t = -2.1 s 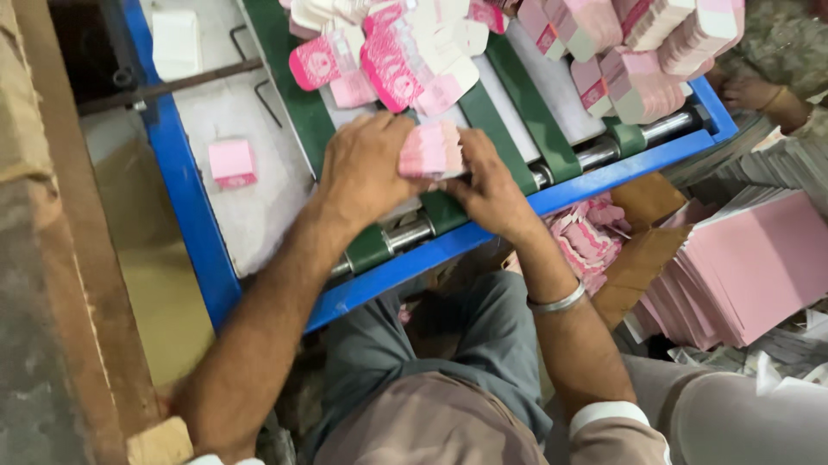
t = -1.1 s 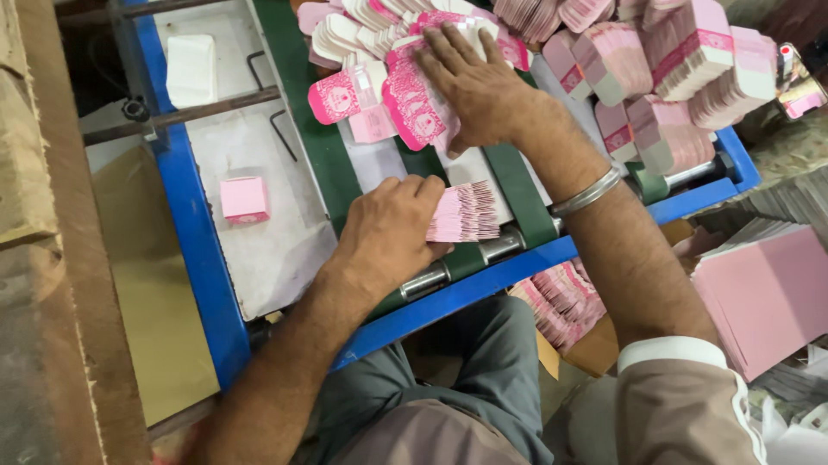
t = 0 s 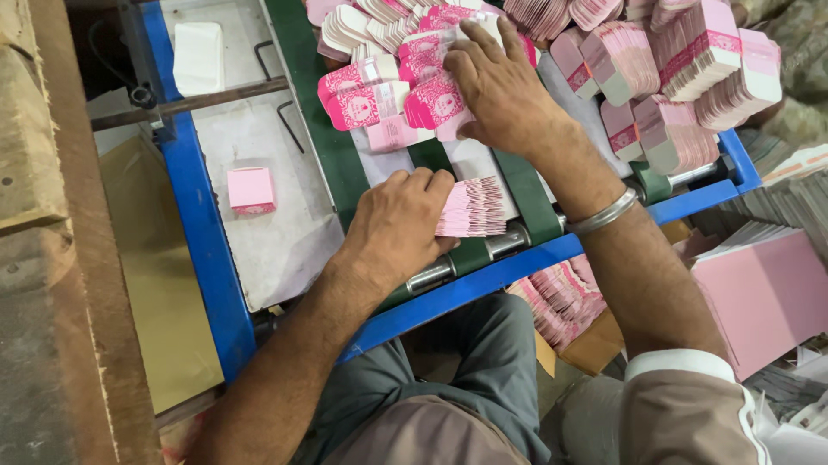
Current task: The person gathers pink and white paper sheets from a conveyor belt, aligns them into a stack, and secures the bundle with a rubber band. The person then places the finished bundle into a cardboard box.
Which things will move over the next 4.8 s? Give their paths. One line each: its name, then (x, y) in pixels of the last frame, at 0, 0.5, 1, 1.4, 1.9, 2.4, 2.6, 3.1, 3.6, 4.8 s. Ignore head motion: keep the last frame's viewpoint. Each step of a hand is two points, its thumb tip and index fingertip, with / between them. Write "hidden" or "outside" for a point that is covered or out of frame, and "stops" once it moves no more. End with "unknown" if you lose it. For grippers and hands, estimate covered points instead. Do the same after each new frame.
stack of pink and white paper sheets: (470, 208) (470, 210) (470, 212) (470, 212) (469, 211) (467, 209) (466, 214) (464, 210) (462, 197) (442, 185)
small bunch of pink and white paper sheets: (444, 101) (453, 103) (464, 119) (474, 95) (468, 99) (443, 150) (448, 165) (463, 166) hidden hidden
left hand: (451, 239)/(439, 196) (454, 244)/(443, 197) (452, 247)/(441, 184) (450, 246)/(441, 181) (448, 243)/(442, 178) (452, 240)/(444, 178) (447, 243)/(446, 177) (443, 244)/(448, 168) (446, 243)/(454, 134) (445, 233)/(409, 123)
right hand: (465, 132)/(447, 60) (472, 120)/(458, 71) (481, 116)/(473, 83) (494, 107)/(489, 76) (497, 102)/(501, 74) (466, 158)/(460, 136) (463, 180)/(453, 160) (501, 144)/(468, 152) (495, 156)/(465, 159) (449, 243)/(479, 159)

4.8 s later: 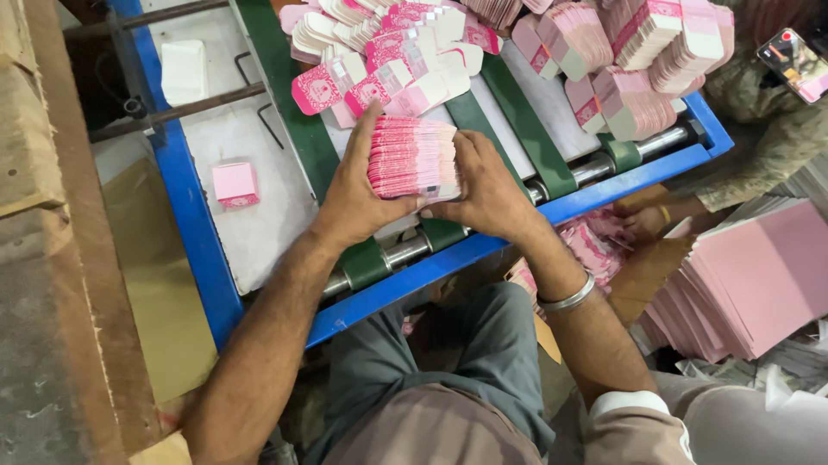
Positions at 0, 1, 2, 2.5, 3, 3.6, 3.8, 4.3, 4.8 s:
stack of pink and white paper sheets: (414, 159) (429, 173) (423, 176) (422, 177) (430, 180) (442, 170) (449, 157) (446, 168) (442, 174)
left hand: (421, 204)/(375, 101) (429, 228)/(393, 114) (427, 225)/(398, 122) (427, 233)/(370, 104) (432, 234)/(376, 115) (441, 221)/(365, 106) (457, 225)/(385, 110) (459, 235)/(402, 108) (413, 208)/(450, 96)
right hand: (429, 216)/(449, 133) (439, 213)/(436, 150) (439, 212)/(439, 147) (437, 212)/(440, 147) (441, 204)/(446, 150) (439, 224)/(447, 156) (447, 227)/(442, 173) (438, 245)/(442, 201) (448, 211)/(454, 126)

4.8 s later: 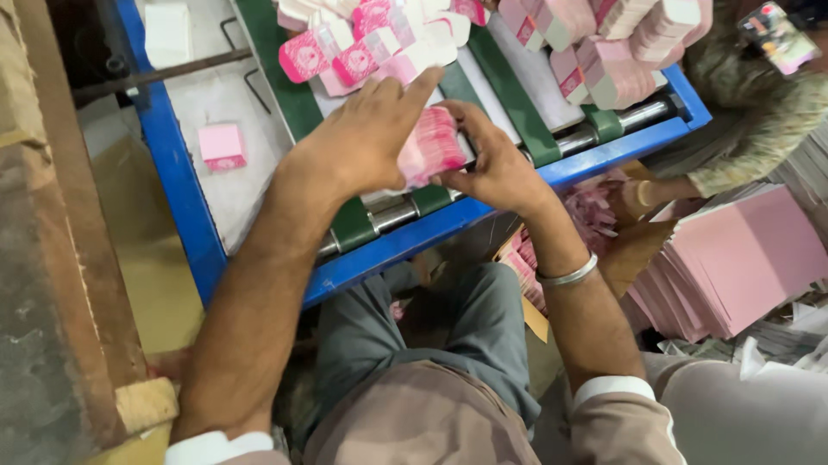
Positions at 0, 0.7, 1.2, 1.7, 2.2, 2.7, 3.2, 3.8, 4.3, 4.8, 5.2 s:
stack of pink and white paper sheets: (428, 146) (422, 135) (421, 136) (428, 129) (417, 123) (414, 121) (417, 130) (413, 128) (418, 131) (425, 134) (427, 133)
left hand: (401, 180)/(435, 66) (420, 179)/(390, 75) (392, 175)/(380, 86) (408, 176)/(404, 65) (411, 160)/(385, 57) (409, 133)/(390, 71) (415, 180)/(398, 62) (422, 180)/(372, 67) (426, 182)/(394, 94) (433, 183)/(410, 103) (427, 178)/(411, 105)
right hand: (435, 183)/(440, 99) (435, 174)/(441, 116) (438, 177)/(442, 112) (432, 181)/(443, 90) (429, 179)/(447, 90) (431, 177)/(445, 91) (430, 178)/(435, 107) (434, 179)/(444, 109) (431, 183)/(433, 106) (435, 183)/(446, 122) (435, 185)/(450, 124)

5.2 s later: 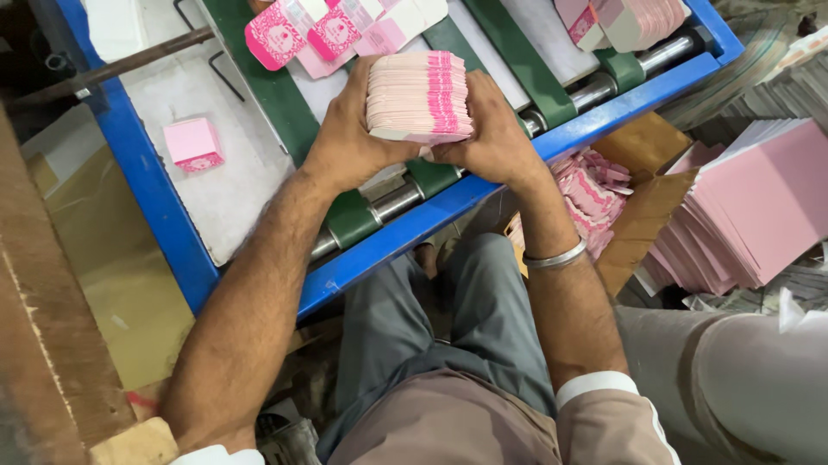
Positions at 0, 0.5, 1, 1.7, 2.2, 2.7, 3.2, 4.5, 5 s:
stack of pink and white paper sheets: (418, 97) (424, 91) (426, 89) (416, 111) (424, 124) (431, 118) stops
left hand: (422, 148)/(396, 64) (430, 144)/(399, 60) (448, 155)/(407, 45) (416, 148)/(410, 106) (429, 157)/(424, 104) (432, 150)/(426, 100) stops
right hand: (432, 155)/(443, 84) (427, 152)/(453, 59) (438, 142)/(459, 70) (438, 151)/(454, 70) (463, 168)/(480, 50) (454, 192)/(488, 159) (454, 194)/(473, 167) (443, 196)/(471, 171) (443, 193)/(472, 157)

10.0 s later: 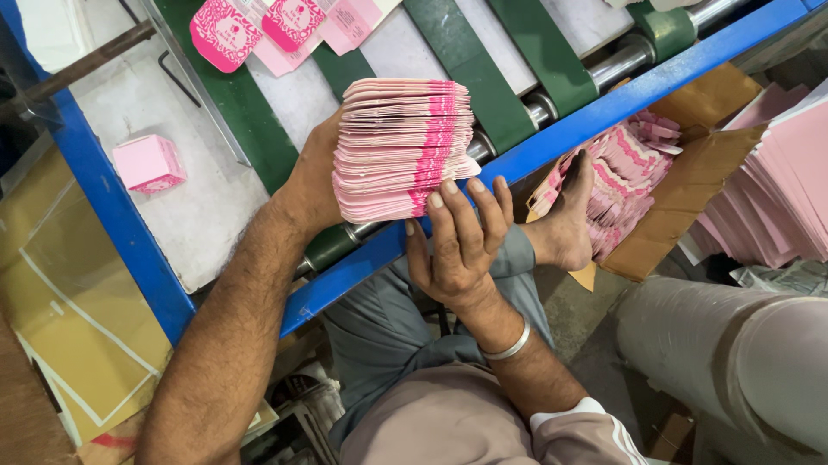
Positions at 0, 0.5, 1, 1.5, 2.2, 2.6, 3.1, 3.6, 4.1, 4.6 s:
right hand: (414, 218)/(431, 197) (414, 218)/(431, 196) (404, 220)/(438, 186) (412, 218)/(431, 191) (413, 217)/(431, 194) (411, 217)/(431, 194) (410, 216)/(429, 193) (410, 216)/(430, 192) (410, 224)/(449, 199) (405, 219)/(435, 182)

